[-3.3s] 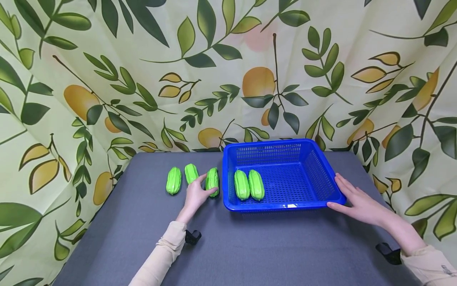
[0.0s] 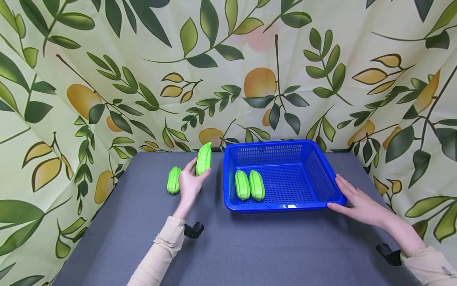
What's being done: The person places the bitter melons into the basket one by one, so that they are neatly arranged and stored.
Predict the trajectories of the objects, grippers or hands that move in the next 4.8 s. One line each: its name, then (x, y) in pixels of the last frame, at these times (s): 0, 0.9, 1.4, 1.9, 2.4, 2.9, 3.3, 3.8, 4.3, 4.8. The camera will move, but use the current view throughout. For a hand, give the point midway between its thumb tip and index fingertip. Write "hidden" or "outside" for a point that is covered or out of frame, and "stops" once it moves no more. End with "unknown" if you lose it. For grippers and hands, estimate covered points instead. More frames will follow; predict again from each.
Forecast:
green bitter melon: (204, 160) (210, 153) (211, 141) (213, 136) (228, 136) (241, 136) (245, 135) (253, 135) (260, 134) (263, 132)
left hand: (204, 164) (211, 157) (212, 145) (215, 141) (229, 139) (243, 139) (248, 137) (254, 136) (263, 136) (267, 134)

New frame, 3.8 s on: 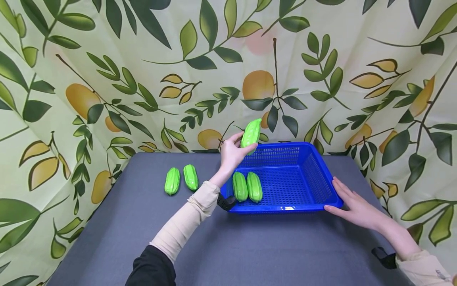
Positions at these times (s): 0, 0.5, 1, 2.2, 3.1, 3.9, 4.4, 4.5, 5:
green bitter melon: (251, 137) (258, 135) (261, 134) (266, 163) (262, 171) (280, 188) stops
left hand: (252, 138) (261, 138) (265, 136) (270, 163) (267, 171) (265, 171) (243, 151) (235, 149) (217, 151)

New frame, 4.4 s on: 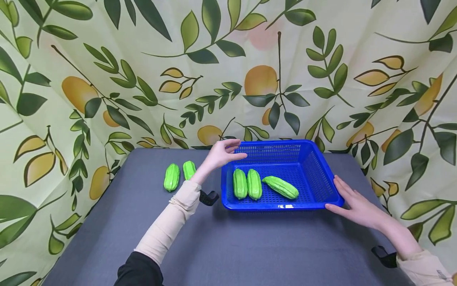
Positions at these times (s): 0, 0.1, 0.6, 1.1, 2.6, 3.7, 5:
left hand: (245, 148) (237, 146) (218, 148) (200, 151) (166, 164) (166, 174) (171, 176)

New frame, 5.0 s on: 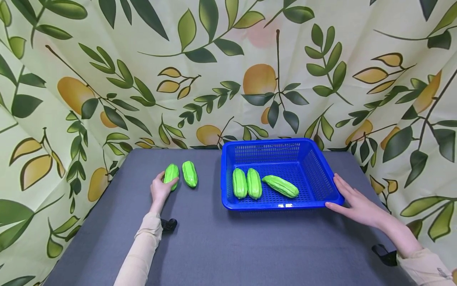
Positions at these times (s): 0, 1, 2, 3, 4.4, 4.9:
green bitter melon: (171, 176) (166, 163) (192, 144) (224, 136) (267, 136) (277, 149)
left hand: (171, 176) (166, 163) (193, 143) (226, 135) (271, 134) (284, 146)

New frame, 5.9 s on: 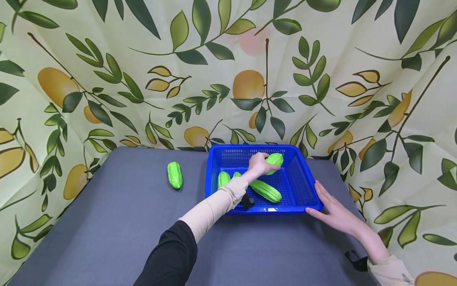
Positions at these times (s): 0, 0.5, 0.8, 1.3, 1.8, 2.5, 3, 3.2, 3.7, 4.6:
green bitter melon: (272, 164) (273, 174) (273, 173) (271, 176) (272, 178) (277, 184) (273, 186) stops
left hand: (278, 164) (280, 174) (280, 174) (277, 181) (278, 180) (279, 193) (268, 167) (259, 159) (238, 151) (202, 147)

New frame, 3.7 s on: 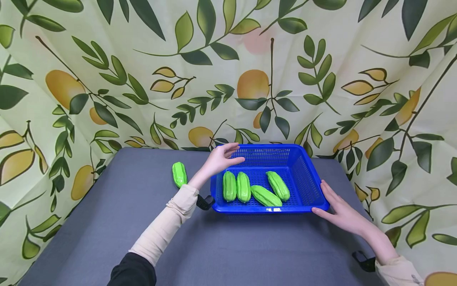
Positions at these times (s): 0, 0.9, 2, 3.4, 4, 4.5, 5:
left hand: (243, 151) (207, 148) (184, 155) (172, 172) (179, 173) (182, 175) (179, 167)

